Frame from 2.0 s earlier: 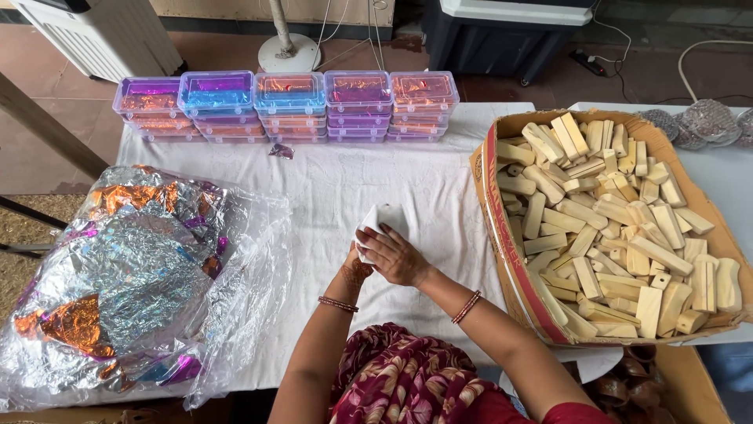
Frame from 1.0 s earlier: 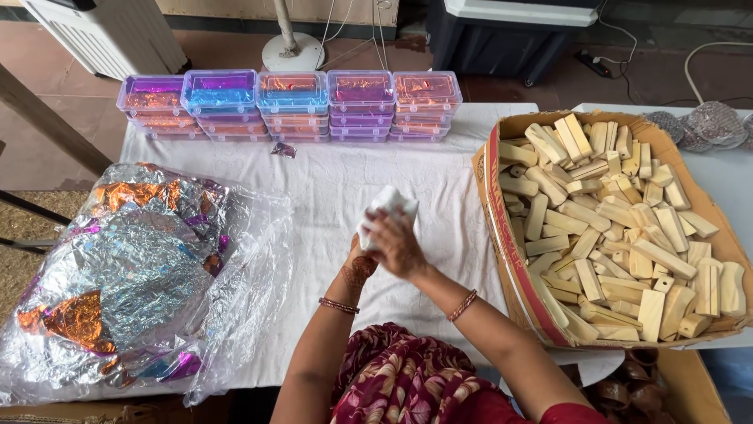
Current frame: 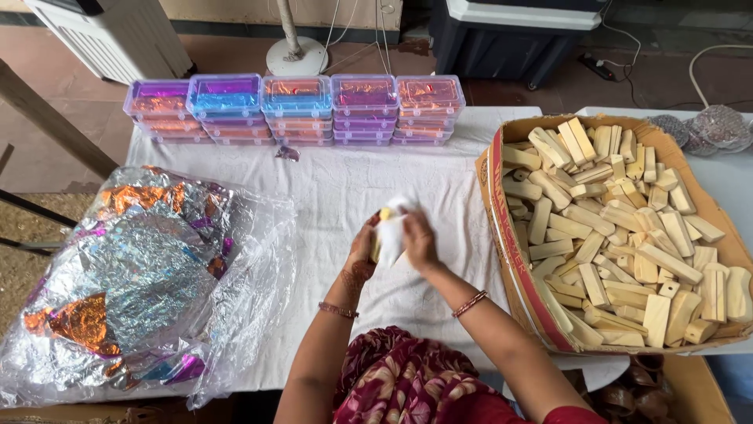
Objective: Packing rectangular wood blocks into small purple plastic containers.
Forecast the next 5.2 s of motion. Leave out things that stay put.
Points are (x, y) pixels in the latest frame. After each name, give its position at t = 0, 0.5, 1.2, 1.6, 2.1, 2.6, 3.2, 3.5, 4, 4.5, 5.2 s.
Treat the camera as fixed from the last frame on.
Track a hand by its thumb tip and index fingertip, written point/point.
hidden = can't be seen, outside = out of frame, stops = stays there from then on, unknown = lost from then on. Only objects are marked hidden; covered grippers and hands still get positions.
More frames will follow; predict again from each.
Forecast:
white wiping cloth: (394, 230) (386, 231) (405, 249) (385, 232) (391, 233) (395, 233) (403, 220) (369, 245) (373, 251) (393, 246) (391, 235)
pale wood block: (379, 233) (380, 223) (373, 259) (386, 267) (383, 258) (383, 254) (389, 249) (389, 225) (393, 221) (392, 219) (387, 253)
pale wood block: hidden hidden (392, 225) (391, 270) hidden hidden hidden hidden hidden hidden (405, 260)
left hand: (376, 224)/(384, 220) (379, 227)/(387, 221) (374, 241)/(363, 229) (375, 231)/(385, 235) (379, 233)/(384, 227) (376, 227)/(390, 228) (391, 232)/(400, 229) (366, 229)/(383, 220) (381, 225)/(391, 219) (378, 214)/(383, 208) (381, 229)/(394, 228)
right hand: (402, 219)/(396, 211) (393, 220)/(390, 201) (398, 245)/(402, 226) (379, 234)/(377, 217) (383, 229)/(381, 219) (387, 218)/(385, 208) (411, 200)/(404, 216) (366, 255)/(364, 234) (362, 261)/(361, 235) (389, 230)/(391, 230) (390, 216)/(390, 207)

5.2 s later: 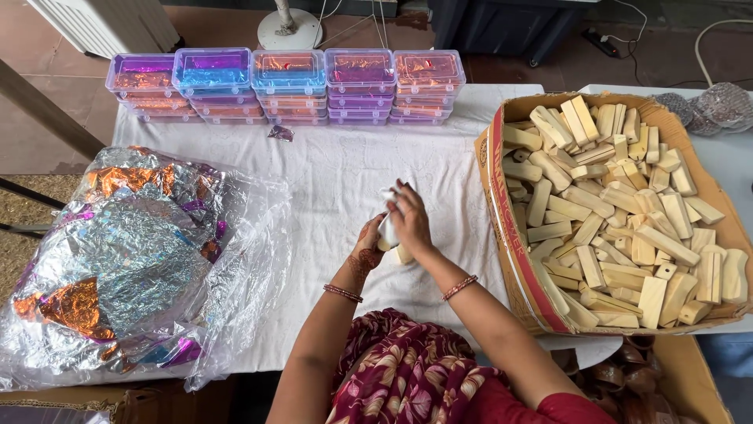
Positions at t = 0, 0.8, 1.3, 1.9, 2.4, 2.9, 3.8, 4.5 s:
white wiping cloth: (389, 221) (376, 223) (366, 225) (378, 226) (385, 225) (363, 235) (400, 199) (387, 245)
pale wood block: (385, 239) (379, 208) (375, 203) (372, 242) (376, 242) (381, 209) (389, 224) (355, 221)
left hand: (379, 215)/(392, 213) (362, 214)/(380, 209) (360, 213)/(375, 202) (368, 209)/(389, 207) (376, 218)/(386, 212) (366, 211)/(377, 204) (379, 215)/(391, 207) (354, 205)/(344, 206)
right hand: (388, 203)/(388, 193) (362, 239)/(361, 219) (358, 241)/(359, 216) (370, 222)/(367, 200) (373, 221)/(371, 205) (362, 246)/(369, 213) (393, 195)/(391, 178) (369, 232)/(368, 227)

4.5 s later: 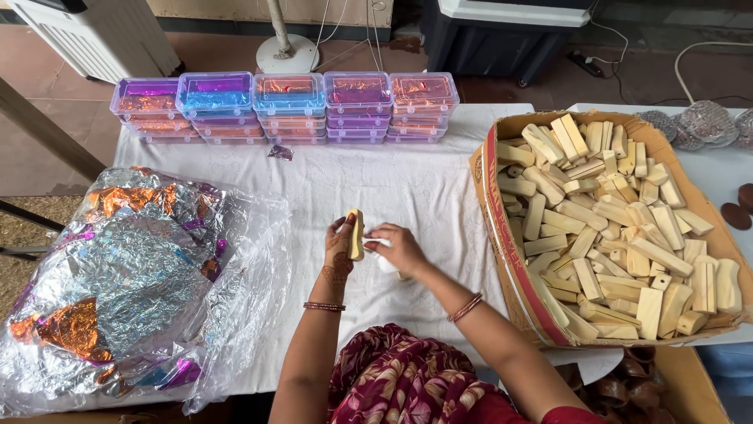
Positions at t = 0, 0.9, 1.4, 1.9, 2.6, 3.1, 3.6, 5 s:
white wiping cloth: (387, 258) (403, 279) (378, 235) (362, 223) (418, 222) (380, 238) (384, 252) (417, 222)
pale wood block: (355, 234) (358, 242) (365, 236) (367, 216) (361, 233) (368, 230) (368, 223) (386, 242)
pale wood block: (404, 272) (396, 247) (381, 224) (381, 213) (397, 220) (374, 220) (374, 222) (389, 239)
left hand: (354, 219)/(345, 220) (352, 235)/(357, 228) (357, 226)/(373, 227) (361, 227)/(372, 219) (351, 222)/(372, 217) (364, 223)/(380, 218) (376, 227)/(371, 209) (388, 266)/(365, 247)
right hand: (369, 245)/(369, 240) (393, 258)/(401, 232) (372, 245)/(373, 233) (349, 267)/(352, 235) (401, 220)/(406, 204) (374, 252)/(377, 230) (381, 239)/(388, 224) (400, 231)/(402, 222)

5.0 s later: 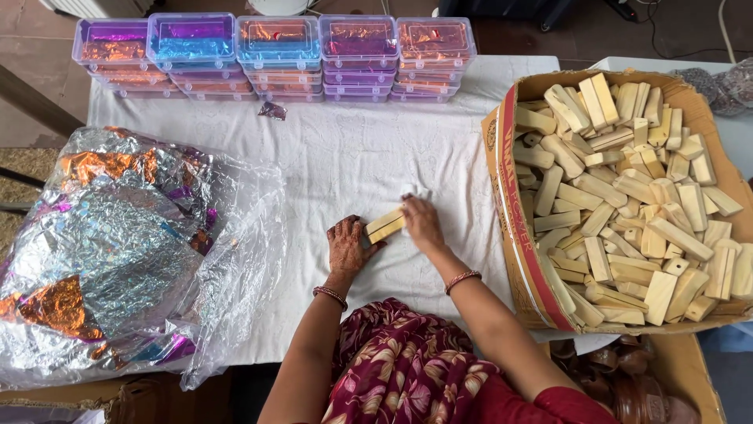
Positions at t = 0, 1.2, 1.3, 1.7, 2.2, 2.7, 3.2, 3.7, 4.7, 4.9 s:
white wiping cloth: (418, 200) (390, 201) (367, 206) (404, 199) (410, 201) (406, 198) (409, 200) (406, 199) (415, 198) (380, 207)
pale wood block: (384, 220) (377, 222) (399, 208) (384, 218) (385, 219) (382, 224) (384, 227) (381, 225) (391, 212) (394, 206)
pale wood block: (387, 230) (382, 230) (405, 215) (387, 227) (390, 227) (387, 232) (389, 235) (386, 233) (397, 216) (401, 209)
left hand: (385, 246)/(362, 225) (385, 242)/(364, 221) (376, 248)/(365, 231) (385, 240)/(367, 219) (385, 243)/(364, 220) (387, 242)/(367, 221) (385, 244)/(368, 221) (388, 241)/(365, 216) (391, 214)/(384, 201) (378, 218)/(383, 213)
right hand: (399, 209)/(401, 199) (382, 208)/(381, 196) (360, 226)/(360, 209) (392, 207)/(392, 195) (403, 213)/(405, 199) (396, 217)/(396, 203) (399, 216)/(397, 202) (401, 224)/(395, 207) (419, 208)/(415, 187) (383, 230)/(377, 209)

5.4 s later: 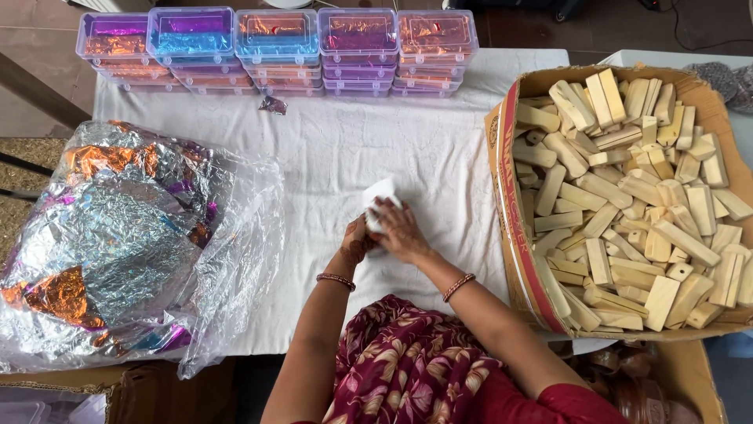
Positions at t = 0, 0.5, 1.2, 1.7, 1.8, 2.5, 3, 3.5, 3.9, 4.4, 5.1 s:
white wiping cloth: (380, 198) (382, 192) (384, 186) (389, 185) (371, 198) (397, 183) (401, 182) (400, 182) (399, 192) (382, 180) (390, 181)
pale wood block: (379, 212) (367, 222) (371, 222) (371, 223) (371, 222) (369, 217) (373, 213) (380, 217) (372, 194) (377, 219) (380, 223)
pale wood block: (385, 217) (371, 228) (377, 227) (377, 228) (377, 227) (375, 223) (380, 220) (387, 224) (389, 255) stops
left hand: (372, 213)/(377, 212) (349, 209)/(373, 211) (351, 208)/(376, 211) (344, 209)/(379, 213) (345, 209)/(373, 211) (345, 205)/(371, 213) (352, 205)/(374, 212) (369, 212)/(375, 207) (385, 194)/(370, 180) (375, 198)/(381, 188) (376, 199)/(388, 198)
right hand: (375, 232)/(368, 206) (370, 225)/(366, 196) (385, 208)/(379, 198) (387, 211)/(377, 197) (372, 230)/(358, 211) (381, 209)/(381, 190) (385, 204)/(388, 186) (391, 194)/(393, 179) (393, 204)/(391, 199) (386, 206)/(379, 184) (376, 215)/(378, 190)

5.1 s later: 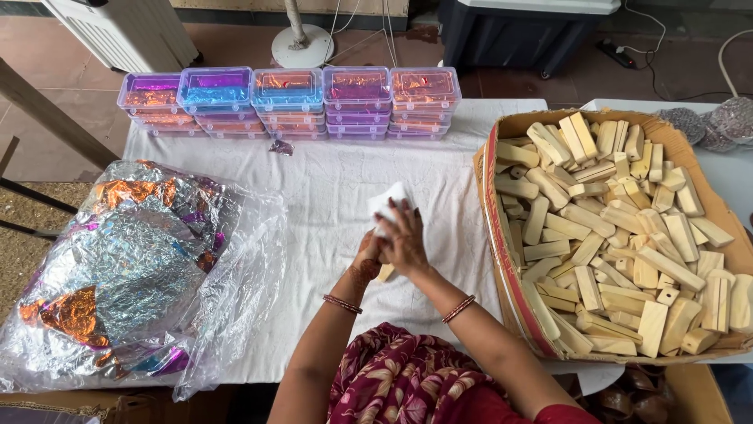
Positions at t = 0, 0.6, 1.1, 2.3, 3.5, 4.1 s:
white wiping cloth: (387, 204) (393, 236) (394, 239) (380, 225) (365, 229) (369, 220)
right hand: (374, 235)/(376, 213) (393, 216)/(392, 217) (389, 220)/(390, 209) (377, 239)/(376, 220) (362, 253)/(365, 228) (370, 248)/(372, 212)

